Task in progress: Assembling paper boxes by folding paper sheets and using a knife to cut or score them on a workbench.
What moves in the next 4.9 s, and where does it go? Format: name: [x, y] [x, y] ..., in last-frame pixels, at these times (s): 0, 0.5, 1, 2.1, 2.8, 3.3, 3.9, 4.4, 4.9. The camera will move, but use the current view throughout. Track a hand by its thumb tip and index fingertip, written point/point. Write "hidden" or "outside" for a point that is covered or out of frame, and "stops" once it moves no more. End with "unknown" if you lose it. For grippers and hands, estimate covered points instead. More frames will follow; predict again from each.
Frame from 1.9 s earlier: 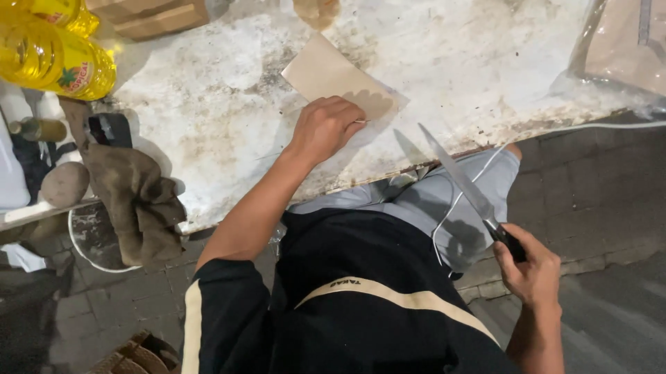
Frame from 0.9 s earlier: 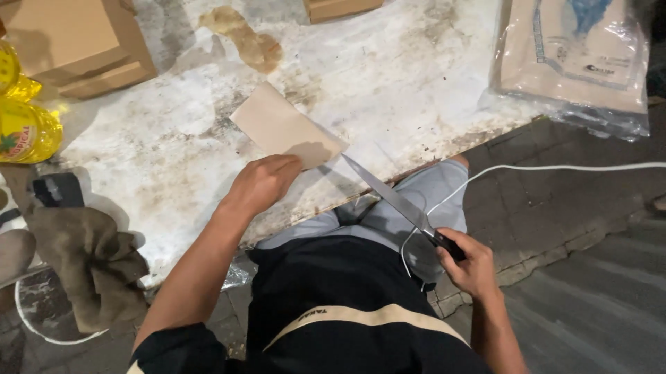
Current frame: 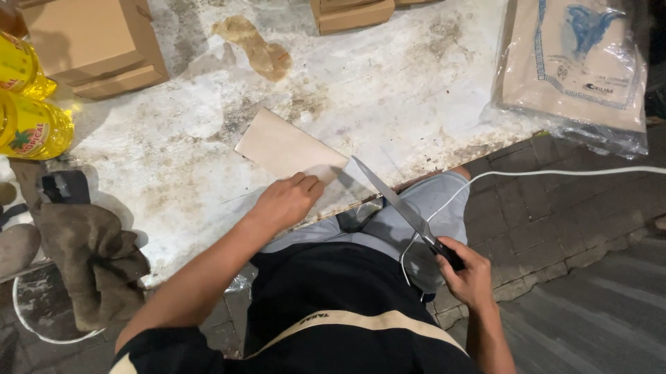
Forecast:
black-handled kitchen knife: [408, 213] [398, 211] [401, 212] [402, 209] [387, 212] [380, 212] [372, 209] [375, 213] [372, 215]
brown paper sheet: [289, 152] [288, 153] [287, 153] [273, 142] [286, 144] [311, 173] [327, 160] [330, 152] [329, 155]
left hand: [310, 193]/[315, 189] [319, 210]/[324, 189] [311, 202]/[308, 202] [314, 179]/[295, 165] [334, 190]/[320, 182] [367, 219]/[354, 174] [340, 222]/[363, 181] [364, 181]/[351, 144] [364, 184]/[353, 146]
right hand: [439, 256]/[439, 240] [432, 250]/[429, 236] [430, 251]/[429, 236] [432, 250]/[430, 236] [414, 249]/[413, 235] [398, 248]/[399, 231] [381, 253]/[381, 230] [375, 249]/[376, 237] [370, 243]/[370, 233]

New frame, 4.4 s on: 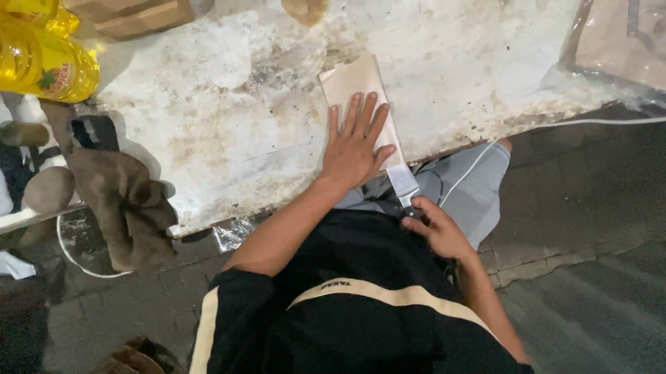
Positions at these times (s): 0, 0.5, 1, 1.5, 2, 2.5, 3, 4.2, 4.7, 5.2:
black-handled kitchen knife: [403, 182] [399, 183] [404, 184] [413, 196] [410, 192] [411, 181] [415, 182] [430, 85] [424, 48] [429, 60]
brown paper sheet: [361, 112] [360, 115] [368, 117] [375, 138] [382, 148] [381, 144] [382, 149] [374, 144] [371, 136] [397, 136]
left hand: [395, 146]/[385, 104] [395, 150]/[387, 107] [397, 154]/[392, 110] [410, 167]/[400, 119] [409, 153]/[396, 105] [408, 156]/[398, 108] [409, 146]/[400, 98] [400, 197]/[403, 147] [378, 177]/[384, 163] [392, 187]/[406, 175]
right hand: [399, 220]/[402, 207] [394, 212]/[395, 202] [398, 217]/[400, 206] [404, 228]/[403, 218] [406, 220]/[405, 207] [401, 213]/[402, 203] [404, 220]/[402, 210] [430, 145]/[444, 117] [429, 104]/[439, 79] [412, 148]/[404, 163]

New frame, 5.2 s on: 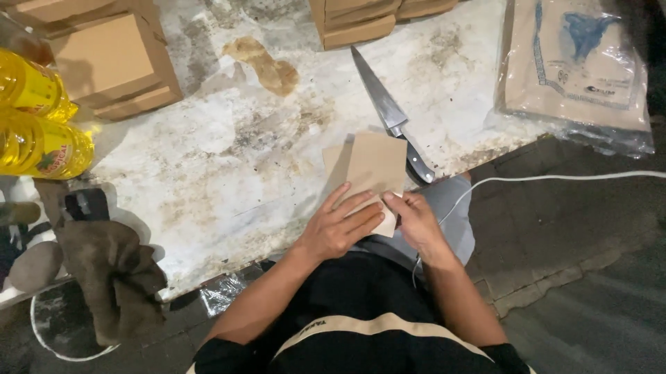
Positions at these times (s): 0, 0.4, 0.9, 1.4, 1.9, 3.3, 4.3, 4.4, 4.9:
brown paper sheet: [373, 182] [357, 189] [329, 200] [344, 201] [250, 163] [257, 170] stops
brown paper sheet: [336, 168] [336, 168] [336, 168] [336, 168] [350, 193] [284, 198] [283, 163] stops
left hand: [373, 227]/[384, 215] [348, 248]/[364, 236] [342, 241]/[359, 230] [334, 245]/[348, 236] [308, 222]/[309, 208] [290, 234]/[285, 221] [343, 72]/[338, 29] [349, 71]/[348, 32] [341, 89]/[349, 69]
right hand: [388, 191]/[383, 205] [407, 161]/[404, 172] [392, 214]/[375, 225] [450, 164]/[445, 164] [387, 217]/[395, 216] [422, 181]/[432, 159] [482, 278]/[473, 257] [464, 290]/[450, 251] [401, 247]/[404, 209]

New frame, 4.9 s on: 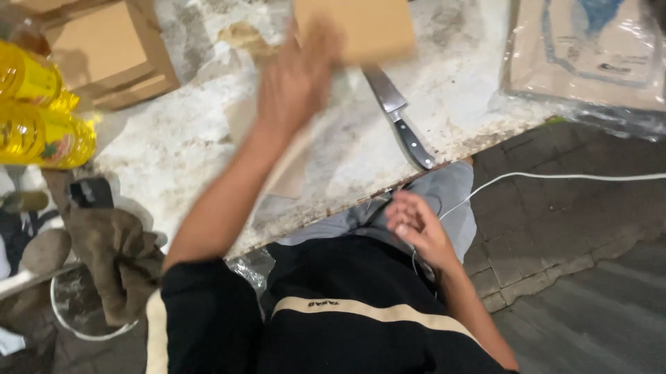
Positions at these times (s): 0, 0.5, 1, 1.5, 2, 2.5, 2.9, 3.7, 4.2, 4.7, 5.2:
brown paper sheet: [265, 143] [265, 143] [282, 151] [287, 160] [267, 154] [365, 173] [371, 167] [364, 170] stops
brown cardboard clamshell box: [354, 26] [354, 169] [371, 150] [364, 140] stops
left hand: [329, 69]/[336, 48] [310, 141]/[313, 127] [279, 137]/[256, 119] [302, 202]/[283, 183] [269, 187]/[261, 182] [334, 177]/[339, 167] [345, 166]/[347, 148] [341, 216]/[327, 193] [340, 213]/[327, 194] [317, 133]/[301, 119] [320, 131]/[310, 99]
right hand: [397, 231]/[401, 193] [399, 202]/[410, 167] [399, 196]/[417, 176] [396, 196]/[415, 173] [416, 203]/[438, 180] [409, 203]/[425, 178] [397, 196]/[400, 177] [375, 209]/[389, 186] [377, 219]/[394, 188] [384, 205]/[411, 163] [383, 205]/[422, 167]

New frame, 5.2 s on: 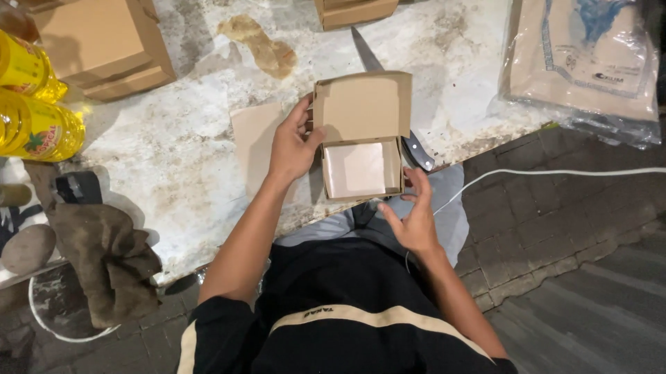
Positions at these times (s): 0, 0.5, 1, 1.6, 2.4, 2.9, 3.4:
brown cardboard clamshell box: [362, 137] [362, 171] [360, 167] [361, 165] [196, 94] [66, 38] [66, 38]
left hand: [319, 130]/[309, 97] [335, 217]/[351, 183] [342, 199]/[350, 185] [344, 202]/[355, 191] unknown
right hand: [379, 205]/[419, 169] [387, 192]/[426, 160] [384, 202]/[399, 178] [399, 187]/[404, 174] [369, 222]/[365, 210] [367, 224]/[364, 216] [376, 231]/[373, 223]

